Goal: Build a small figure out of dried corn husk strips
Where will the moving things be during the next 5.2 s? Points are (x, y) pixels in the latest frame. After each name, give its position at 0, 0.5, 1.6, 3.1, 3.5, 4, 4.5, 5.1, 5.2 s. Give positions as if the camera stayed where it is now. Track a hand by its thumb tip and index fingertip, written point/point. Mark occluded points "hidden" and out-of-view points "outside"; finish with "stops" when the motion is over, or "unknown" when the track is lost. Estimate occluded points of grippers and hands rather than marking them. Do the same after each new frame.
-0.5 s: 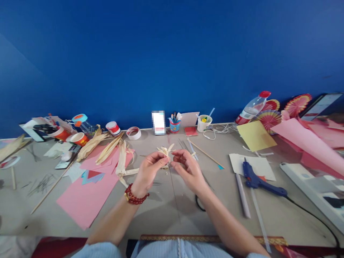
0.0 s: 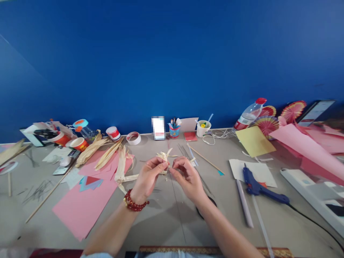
right hand: (173, 169)/(174, 170) (172, 168)/(172, 170) (175, 169)/(173, 171) (176, 169)/(174, 170) (172, 170)/(174, 171) (174, 171)/(172, 167) (173, 170)/(173, 170) (170, 170)/(168, 175) (171, 170)/(171, 176)

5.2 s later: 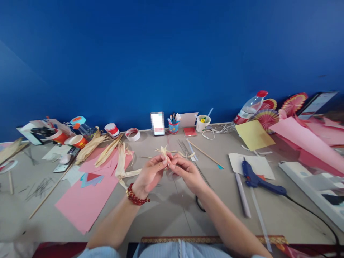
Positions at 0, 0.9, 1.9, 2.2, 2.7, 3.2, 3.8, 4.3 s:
black-handled scissors: (198, 203) (198, 203) (205, 191) (203, 200) (191, 195) (196, 192) (185, 186) (182, 181)
right hand: (171, 165)/(171, 171) (172, 163)/(173, 159) (212, 199)/(213, 199) (206, 208)/(207, 214) (195, 203)/(193, 210) (201, 198)/(195, 207) (190, 192)/(185, 199) (185, 187)/(183, 194)

